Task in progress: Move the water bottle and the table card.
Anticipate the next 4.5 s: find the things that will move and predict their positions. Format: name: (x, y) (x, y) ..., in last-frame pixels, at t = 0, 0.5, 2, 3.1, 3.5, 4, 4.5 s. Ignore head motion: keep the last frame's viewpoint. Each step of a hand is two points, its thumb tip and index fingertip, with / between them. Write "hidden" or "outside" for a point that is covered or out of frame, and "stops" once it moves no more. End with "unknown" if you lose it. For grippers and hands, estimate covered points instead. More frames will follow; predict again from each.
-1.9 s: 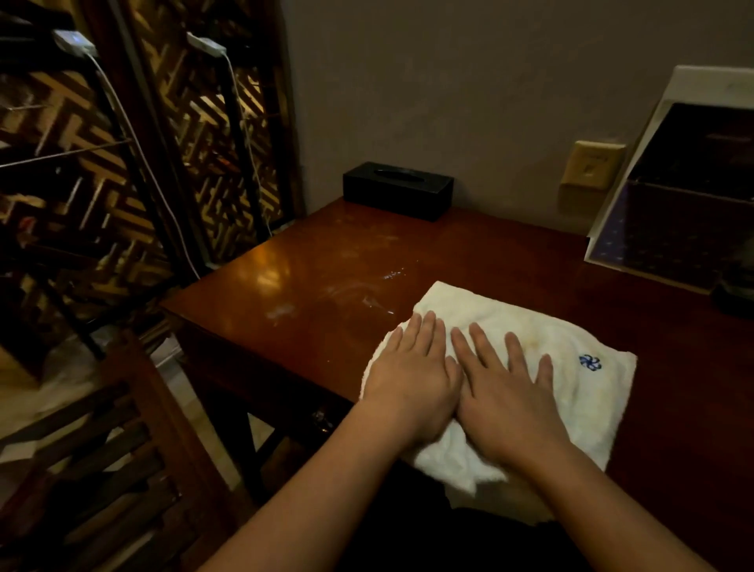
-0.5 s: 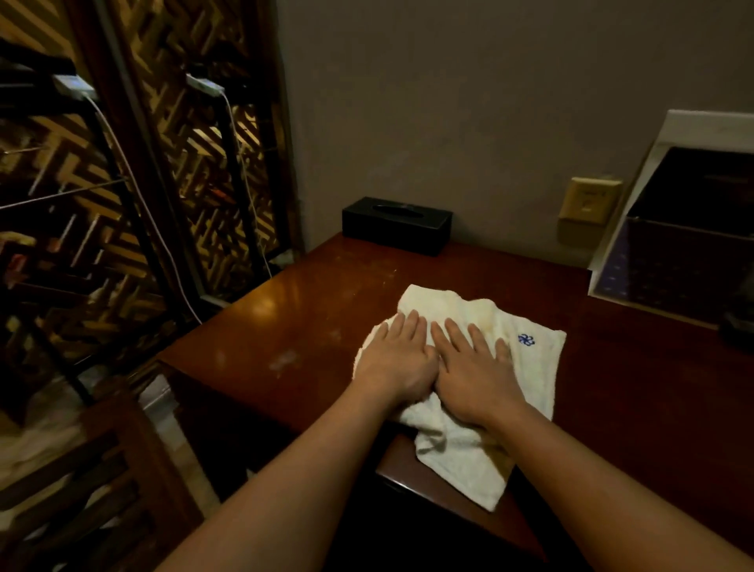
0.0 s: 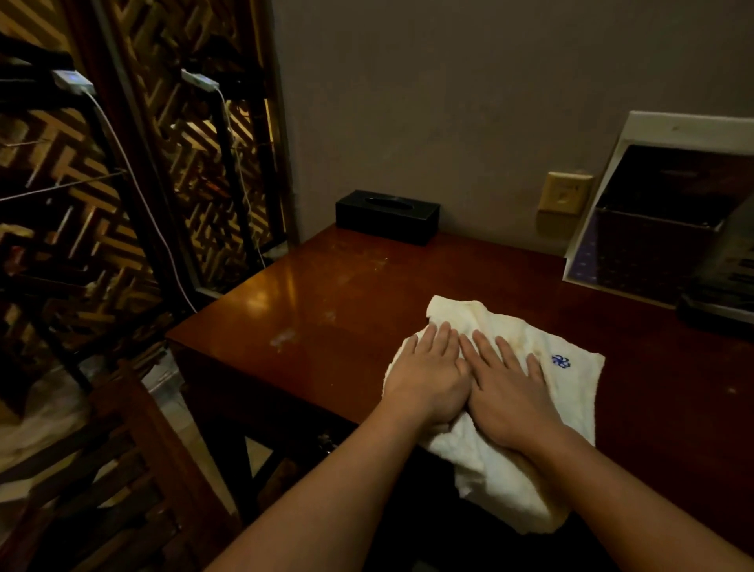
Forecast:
white towel with blue logo: (495, 401) (490, 321) (477, 319) (418, 375) (424, 320) (431, 366) (348, 380)
left hand: (463, 356)/(454, 325) (462, 284)/(453, 266) (453, 296)/(435, 275) (380, 324)/(374, 299) (393, 282)/(388, 265) (389, 332)/(375, 307) (296, 339)/(285, 315)
right hand: (459, 371)/(464, 330) (465, 291)/(466, 270) (447, 304)/(444, 277) (379, 335)/(380, 304) (392, 290)/(396, 269) (391, 347)/(391, 314) (293, 369)/(297, 327)

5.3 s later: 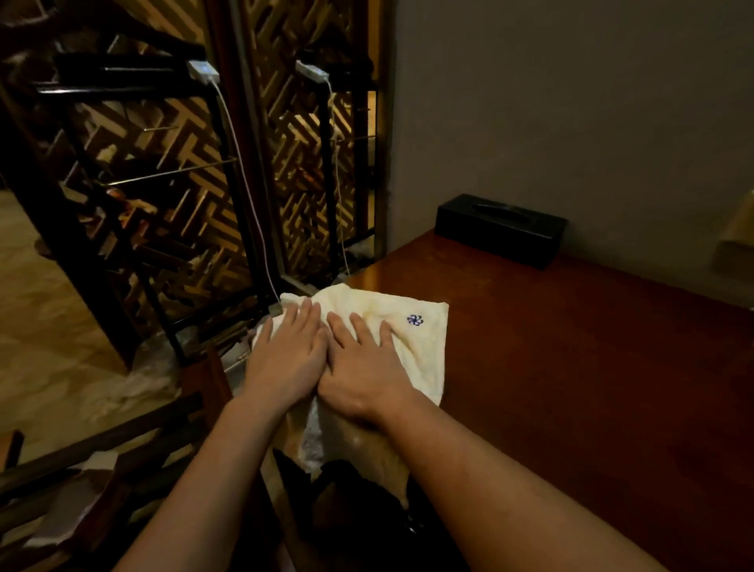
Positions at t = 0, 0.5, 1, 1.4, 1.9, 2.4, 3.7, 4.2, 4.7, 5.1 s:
white towel with blue logo: (356, 368) (510, 483) (406, 375) (369, 338) (482, 407) (532, 452) (482, 320) outside (618, 487) (628, 424)
left hand: (323, 331)/(318, 305) (503, 416)/(482, 363) (385, 310)/(376, 286) (356, 294)/(345, 277) (471, 345)/(446, 315) (508, 359)/(503, 327) (468, 285)/(469, 264) (722, 424)/(701, 379) (588, 382)/(580, 346) (621, 367)/(613, 333)
right hand: (316, 360)/(320, 316) (488, 463)/(478, 392) (381, 336)/(379, 301) (358, 311)/(356, 280) (466, 382)/(456, 335) (504, 398)/(504, 352) (468, 303)/(474, 274) (716, 454)/(723, 399) (588, 431)/(587, 376) (626, 400)/(620, 352)

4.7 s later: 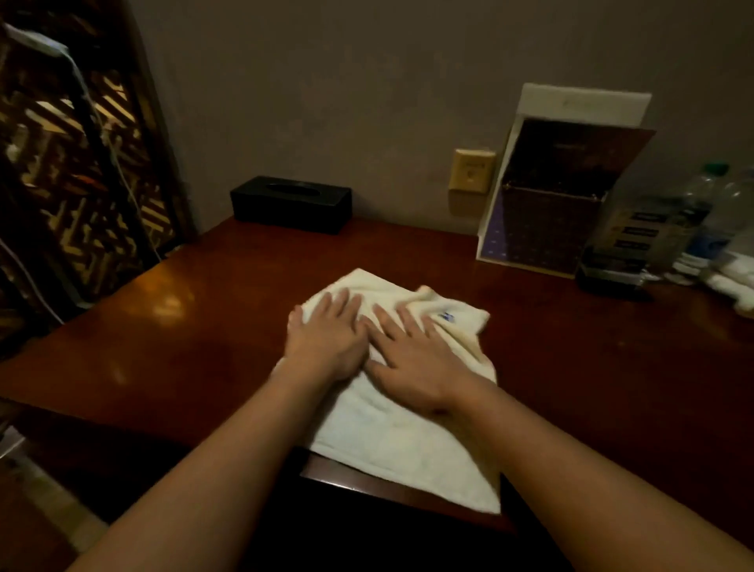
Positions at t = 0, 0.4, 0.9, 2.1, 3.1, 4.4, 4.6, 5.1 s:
white towel with blue logo: (395, 387) (401, 339) (546, 380) (296, 325) (288, 312) (275, 314) (280, 294) (298, 238)
black tissue box: (291, 203) (291, 203) (291, 203) (291, 203) (408, 225) (437, 233) stops
left hand: (363, 316)/(359, 289) (388, 297)/(383, 273) (532, 333)/(523, 303) (261, 266)/(249, 249) (258, 260)/(249, 243) (261, 290)/(266, 264) (269, 267)/(275, 248) (289, 224)/(294, 211)
right hand: (363, 353)/(361, 311) (389, 321)/(387, 286) (534, 354)/(538, 320) (304, 232)/(304, 207) (428, 241)/(423, 206) (249, 311)/(268, 272) (272, 269)/(283, 243) (289, 223)/(305, 211)

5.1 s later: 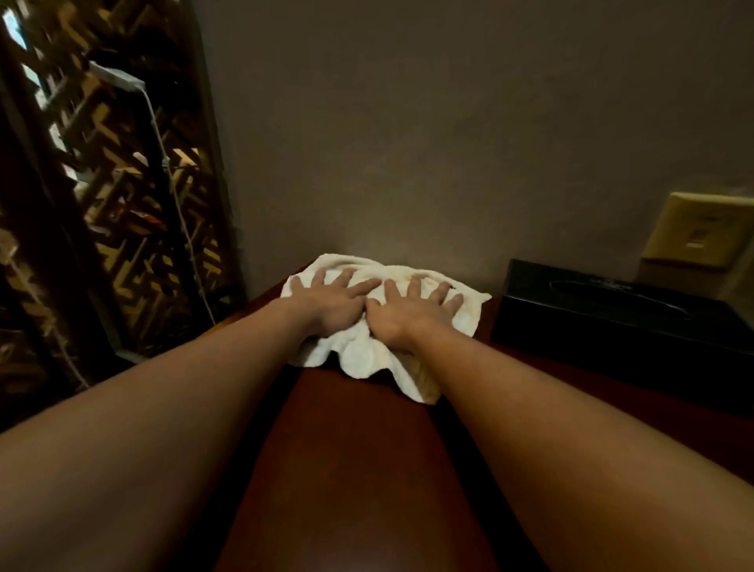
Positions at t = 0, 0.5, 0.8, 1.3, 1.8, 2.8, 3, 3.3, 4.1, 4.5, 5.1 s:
white towel with blue logo: (379, 318) (340, 309) (360, 312) (391, 332) (347, 525) (390, 313) (352, 307) (257, 351) hidden hidden hidden
left hand: (370, 298)/(377, 276) (320, 283)/(324, 267) (344, 298)/(353, 275) (389, 327)/(384, 295) (331, 480)/(321, 402) (370, 283)/(378, 266) (330, 279)/(325, 267) (207, 325)/(206, 320) unknown
right hand: (371, 297)/(393, 277) (344, 285)/(344, 265) (357, 293)/(373, 274) (391, 317)/(403, 291) (346, 497)/(352, 409) (380, 287)/(414, 272) (345, 289)/(367, 266) (233, 328)/(237, 300) unknown

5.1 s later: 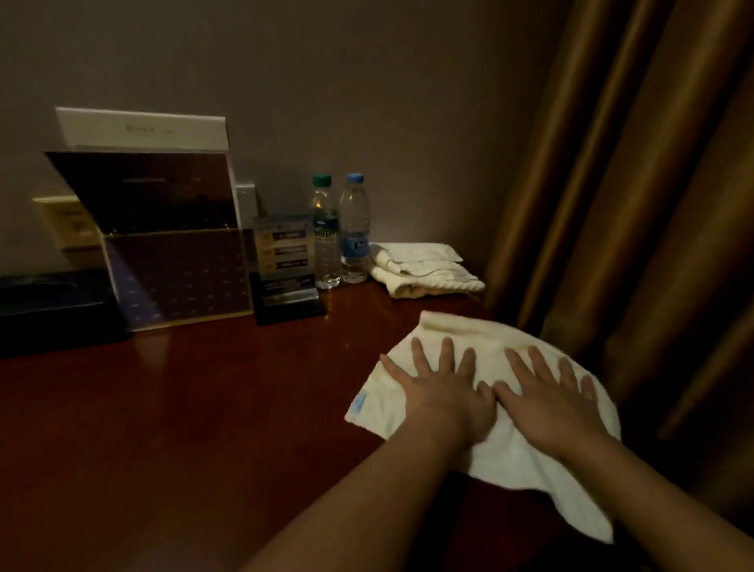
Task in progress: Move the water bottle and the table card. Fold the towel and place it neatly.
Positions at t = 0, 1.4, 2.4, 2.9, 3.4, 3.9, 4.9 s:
white towel with blue logo: (495, 407) outside (50, 569) (69, 555) (47, 464) (112, 365) (186, 539)
left hand: (490, 379)/(470, 343) (11, 565)/outside outside outside outside outside outside
right hand: (493, 379)/(511, 346) (56, 540)/(66, 459) (195, 433)/(200, 439) (209, 446)/(206, 431) (225, 348)/(221, 366) (256, 275)/(244, 286) (253, 509)/(178, 500)

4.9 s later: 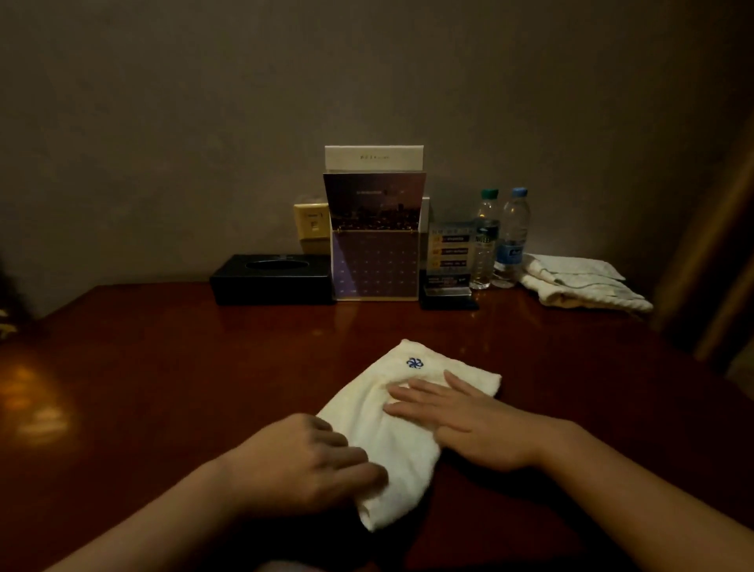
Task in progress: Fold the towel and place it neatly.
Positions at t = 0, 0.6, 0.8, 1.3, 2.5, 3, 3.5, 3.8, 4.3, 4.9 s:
white towel with blue logo: (398, 425) (421, 436) (426, 427) (418, 406) (369, 387) (157, 361) (168, 304) (178, 297) (184, 293) (162, 294)
left hand: (369, 482)/(381, 468) (386, 462)/(404, 458) (423, 428)/(419, 433) (393, 366)/(390, 327) (362, 385)/(369, 350) (146, 355)/(153, 330) (157, 301)/(167, 285) (168, 293)/(173, 278) (187, 310)/(196, 289) (150, 307)/(160, 284)
right hand: (434, 427)/(387, 404) (474, 531)/(392, 459) (425, 543)/(395, 452) (480, 387)/(461, 399) (360, 388)/(381, 356) (155, 360)/(170, 331) (164, 308)/(181, 285) (168, 292)/(191, 280) (189, 313)/(203, 282) (158, 313)/(172, 282)

